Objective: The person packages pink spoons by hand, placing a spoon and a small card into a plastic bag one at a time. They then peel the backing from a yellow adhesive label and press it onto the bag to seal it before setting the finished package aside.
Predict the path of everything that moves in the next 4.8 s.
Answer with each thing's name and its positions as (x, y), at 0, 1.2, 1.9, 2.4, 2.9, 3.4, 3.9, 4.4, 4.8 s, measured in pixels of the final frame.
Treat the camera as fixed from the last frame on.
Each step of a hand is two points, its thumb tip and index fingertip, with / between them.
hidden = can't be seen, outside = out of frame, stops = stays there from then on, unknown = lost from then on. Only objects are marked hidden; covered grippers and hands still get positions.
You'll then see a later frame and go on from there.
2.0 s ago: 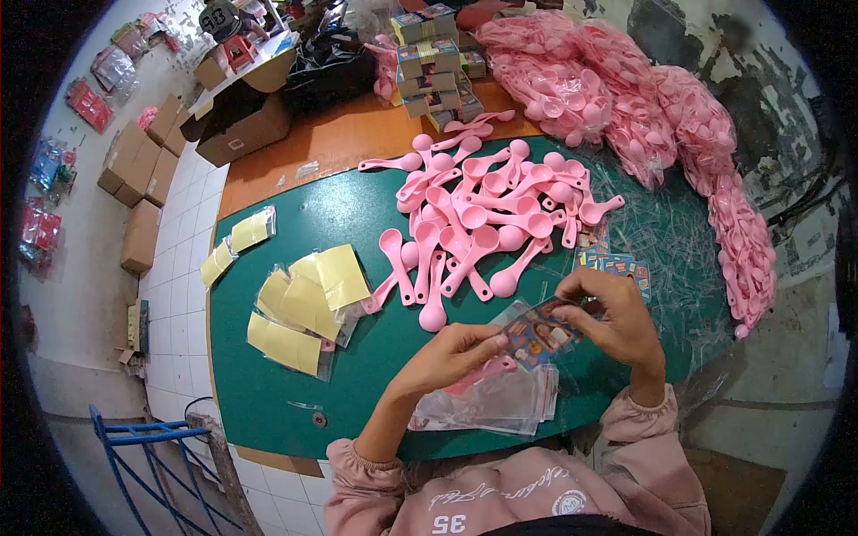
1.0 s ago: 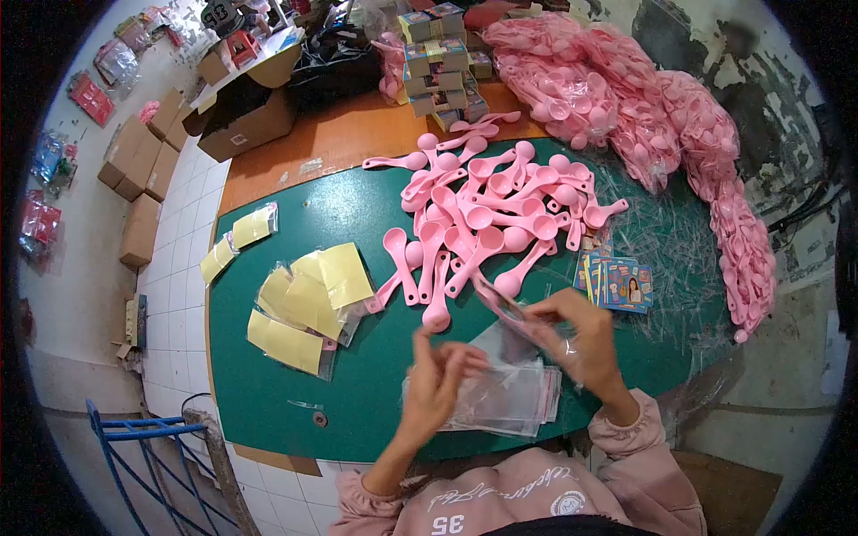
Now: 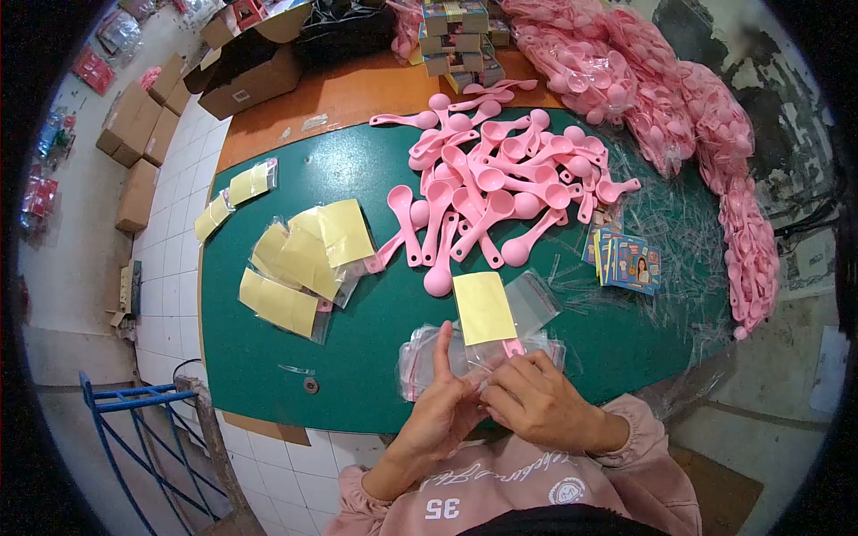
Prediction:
picture card with yellow back: (484, 307) (483, 302) (484, 303) (491, 319) (489, 319) (445, 313) (311, 212) stops
pink plastic spoon: (512, 346) (510, 342) (509, 341) (519, 356) (518, 360) (476, 362) (328, 242) stops
clear plastic bag: (491, 334) (492, 328) (493, 328) (497, 338) (494, 331) (449, 328) (312, 223) stops
pink plastic spoon: (531, 237) (531, 237) (531, 237) (531, 237) (531, 237) (531, 237) (517, 232) (576, 287) (554, 293)
clear plastic bag: hidden hidden hidden hidden hidden hidden (494, 355) (498, 337) (500, 303)
left hand: (473, 382)/(444, 330) (481, 385)/(481, 319) (480, 378)/(487, 332) (485, 392)/(488, 371) (487, 379)/(477, 369) (435, 366)/(429, 328) (510, 309)/(508, 284) (509, 316)/(501, 302) (493, 290)/(482, 283)
right hand: (493, 409)/(491, 392) (536, 426)/(539, 369) (620, 295)/(641, 243) (531, 377)/(531, 364) (525, 353)/(528, 347) (540, 327)/(537, 303) (555, 241)/(546, 229) (588, 255)/(589, 239) (556, 265)/(561, 254)

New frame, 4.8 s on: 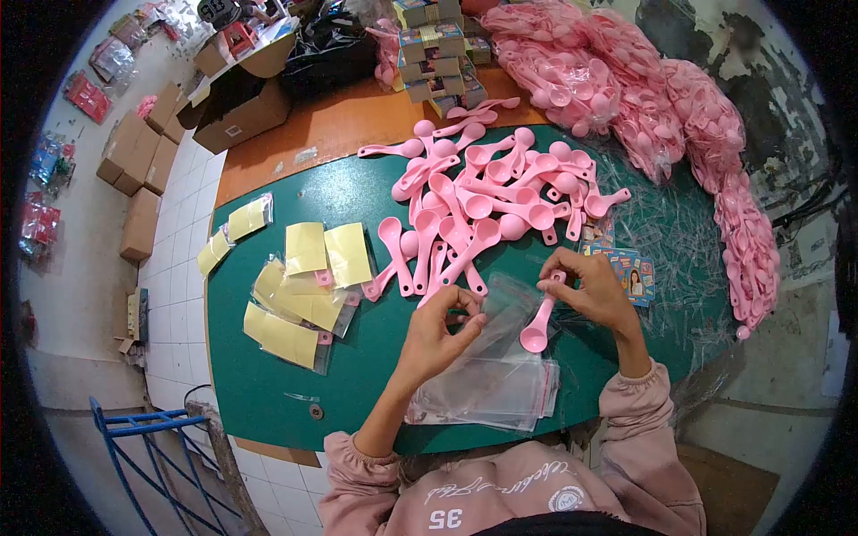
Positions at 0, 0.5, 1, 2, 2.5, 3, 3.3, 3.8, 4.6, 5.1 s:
pink plastic spoon: (543, 315) (548, 300) (526, 286) (514, 328) (465, 366) (486, 380) (499, 396) (500, 369) (528, 331) (503, 333)
clear plastic bag: (489, 328) (493, 336) (482, 343) (492, 350) (480, 348) (497, 367) (512, 379) (510, 357) (512, 312) (492, 316)
picture card with yellow back: hidden hidden hidden hidden (635, 282) (557, 347) (542, 362) (519, 344) (496, 288) (489, 290)
left hand: (482, 316)/(471, 309) (482, 320)/(474, 313) (479, 315)/(473, 294) (492, 329)/(506, 328) (467, 301)/(496, 300) (505, 335)/(525, 336) (523, 361)/(537, 352) (476, 377)/(473, 316) (472, 359)/(455, 317) (471, 378)/(454, 335)
right hand: (543, 287)/(548, 276) (550, 274)/(555, 264) (569, 255)/(578, 247) (554, 276)/(555, 275) (651, 273)/(661, 256) (600, 319)/(603, 304) (555, 366)/(558, 348) (550, 342)/(562, 332) (530, 342)/(531, 311) (496, 394)/(497, 378)

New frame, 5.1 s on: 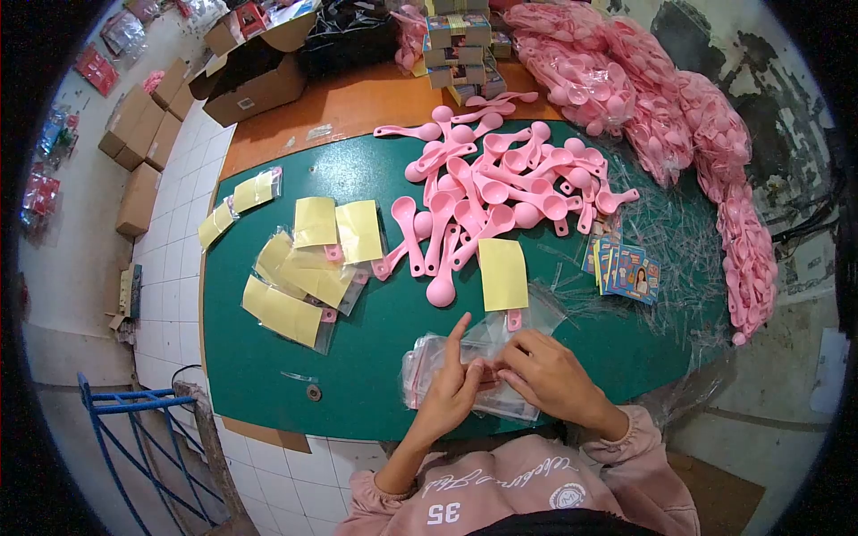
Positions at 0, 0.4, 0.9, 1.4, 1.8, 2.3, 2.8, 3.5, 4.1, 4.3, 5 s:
pink plastic spoon: (513, 319) (515, 331) (512, 339) (522, 352) (523, 366) (520, 367) (519, 366) (335, 317) stops
clear plastic bag: (504, 301) (505, 312) (505, 321) (511, 334) (512, 344) (501, 340) (500, 338) (302, 312) stops
picture card with yellow back: (503, 275) (504, 287) (509, 293) (509, 311) (508, 322) (497, 326) (497, 324) (294, 311) stops
pink plastic spoon: hidden hidden hidden hidden hidden hidden hidden hidden (561, 265) (567, 286) (563, 289)
left hand: (479, 363)/(464, 319) (492, 366)/(476, 319) (489, 358)/(497, 342) (484, 383)/(491, 363) (494, 387)/(498, 369) (498, 382)/(490, 377) (497, 377)/(490, 361) (507, 320)/(504, 290) (514, 305)/(508, 296) (507, 298)/(500, 287) (501, 311)/(496, 308)
right hand: (506, 380)/(508, 364) (505, 391)/(508, 376) (666, 240)/(666, 234) (540, 370)/(544, 357) (543, 383)/(542, 372) (532, 358)/(541, 353) (532, 361)/(531, 344) (521, 206)/(517, 190) (574, 238)/(580, 219) (570, 271)/(579, 252) (574, 279)/(585, 265)

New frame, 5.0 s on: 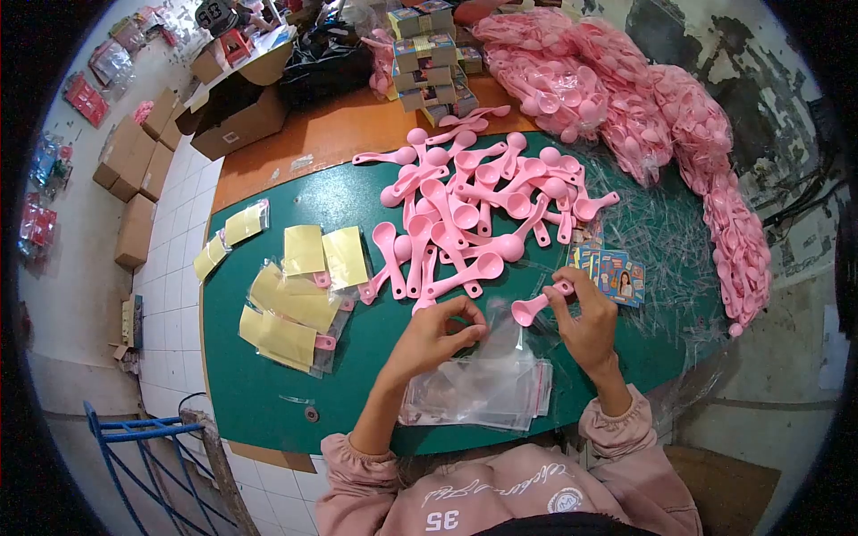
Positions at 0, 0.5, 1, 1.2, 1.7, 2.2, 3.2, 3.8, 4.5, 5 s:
pink plastic spoon: (539, 301) (537, 299) (541, 292) (529, 301) (529, 306) (540, 317) (521, 292) (504, 303) (459, 335) (478, 354)
clear plastic bag: hidden hidden hidden (480, 365) (483, 369) (487, 354) (477, 336) (480, 335) (478, 324) (497, 332)
picture card with yellow back: (625, 283) (625, 283) (625, 283) (625, 283) (625, 283) (625, 283) (625, 283) (625, 283) (625, 282) (569, 301)
left hand: (481, 327)/(476, 324) (489, 333)/(475, 296) (485, 331)/(477, 298) (468, 344)/(459, 324) (477, 348)/(474, 341) (486, 328)/(483, 327) (472, 317)/(472, 299) (471, 312)/(480, 321) (447, 280)/(476, 289) (486, 315)/(506, 320)
right hand: (550, 291)/(560, 276) (546, 287)/(556, 271) (550, 281)/(561, 264) (536, 286)/(547, 270) (530, 299)/(538, 281) (548, 313)/(560, 297) (563, 268)/(577, 257) (532, 270)/(543, 262) (635, 276)/(643, 262) (594, 285)/(603, 265)

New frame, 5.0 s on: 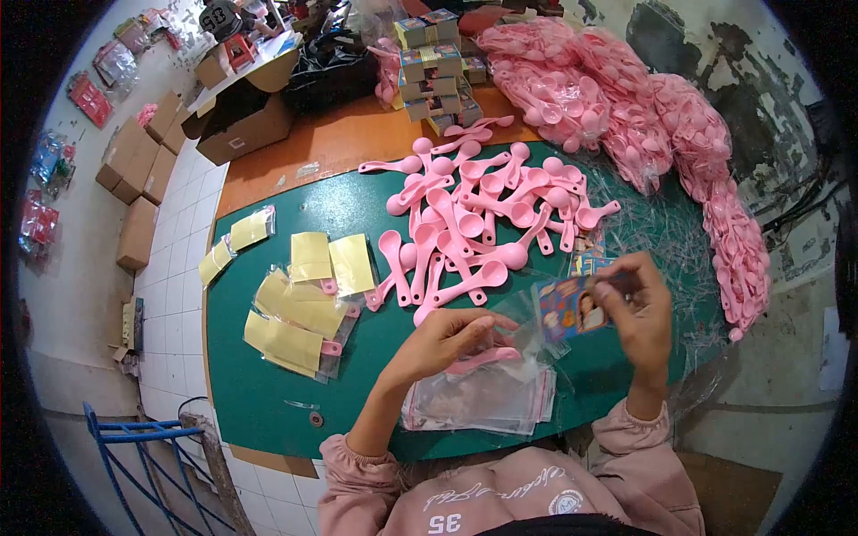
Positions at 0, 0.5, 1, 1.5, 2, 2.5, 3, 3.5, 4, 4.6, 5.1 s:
pink plastic spoon: (484, 359) (481, 360) (480, 363) (480, 368) (502, 348) (511, 362) (522, 367) (516, 372) (516, 366) (528, 374) (531, 377)
clear plastic bag: (503, 338) (491, 342) (501, 342) (504, 350) (516, 350) (517, 350) (509, 351) (506, 355) (505, 349) (515, 356) (513, 349)
picture card with yellow back: (572, 307) (549, 331) (544, 332) (532, 339) (524, 343) (516, 342) (514, 324) (511, 331) (513, 323) (515, 334) (510, 337)
left hand: (492, 321)/(511, 326) (490, 322)/(505, 328) (492, 319)/(507, 332) (495, 331)/(504, 337) (506, 347)/(505, 299) (466, 366)/(469, 312) (490, 406)/(467, 355) (493, 393)/(480, 351) (490, 384)/(506, 370) (488, 396)/(489, 367) (505, 392)/(499, 385)
right hand: (597, 291)/(605, 272) (578, 314)/(584, 305) (574, 315)/(579, 305) (564, 325)/(572, 311) (535, 357)/(514, 338) (545, 340)/(548, 331) (515, 422)/(511, 395) (501, 423)/(503, 409) (670, 276)/(674, 246) (527, 398)/(541, 386) (539, 368)/(543, 368)

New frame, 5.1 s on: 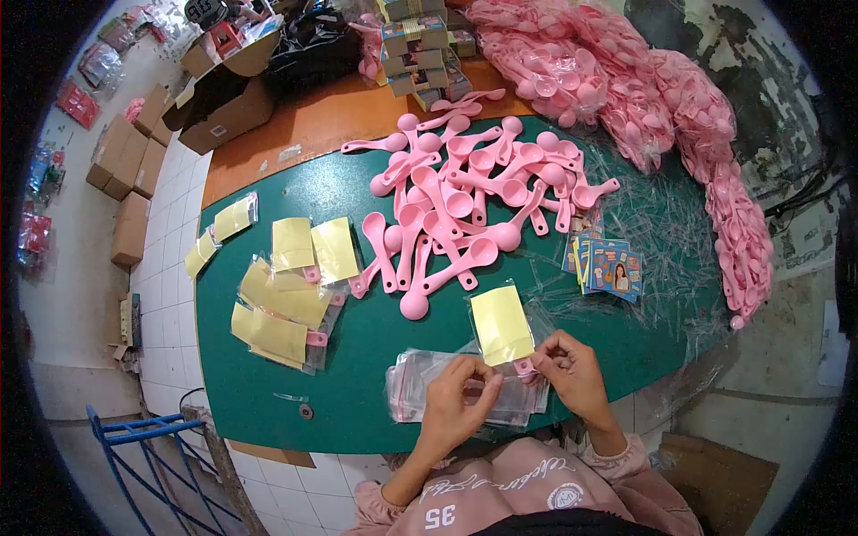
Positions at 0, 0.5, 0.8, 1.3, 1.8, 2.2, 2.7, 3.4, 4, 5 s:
clear plastic bag: (505, 338) (501, 338) (503, 339) (309, 275) hidden hidden hidden hidden hidden hidden
picture card with yellow back: (501, 324) (498, 325) (498, 327) (309, 264) hidden hidden hidden hidden hidden hidden
pink plastic spoon: (377, 264) (377, 264) (377, 264) (377, 264) (377, 264) (371, 260) (493, 312) (557, 298) (532, 310) (481, 350)
pink plastic spoon: (381, 248) (381, 248) (381, 248) (381, 248) (381, 248) (375, 248) (429, 316) stops
clear plastic bag: hidden hidden hidden (461, 383) (461, 383) (461, 383) (469, 379) (487, 351) (485, 358) (478, 364)
bagged spoon with yellow card: (335, 251) (335, 251) (335, 251) (335, 251) (276, 201) (256, 202) stops
bagged spoon with yellow card: hidden hidden hidden (247, 336) (210, 304) (214, 313) stops
bagged spoon with yellow card: (299, 303) (299, 303) (299, 303) (295, 304) (225, 251) (219, 253) stops
left hand: (497, 383)/(491, 375) (490, 380)/(482, 374) (489, 380)/(474, 345) (341, 333)/(334, 296) (284, 265)/(268, 236) (360, 285)/(350, 264) (468, 354)/(455, 332) (481, 340)/(482, 321) (490, 340)/(490, 309) (480, 327)/(505, 341)
right hand: (533, 358)/(537, 357) (525, 355)/(536, 352) (526, 358)/(527, 333) (520, 366)/(517, 346) (533, 360)/(527, 341) (528, 362)/(524, 340) (476, 361)/(454, 332) (582, 291)/(572, 280) (562, 287)/(558, 277) (524, 323)/(522, 311)

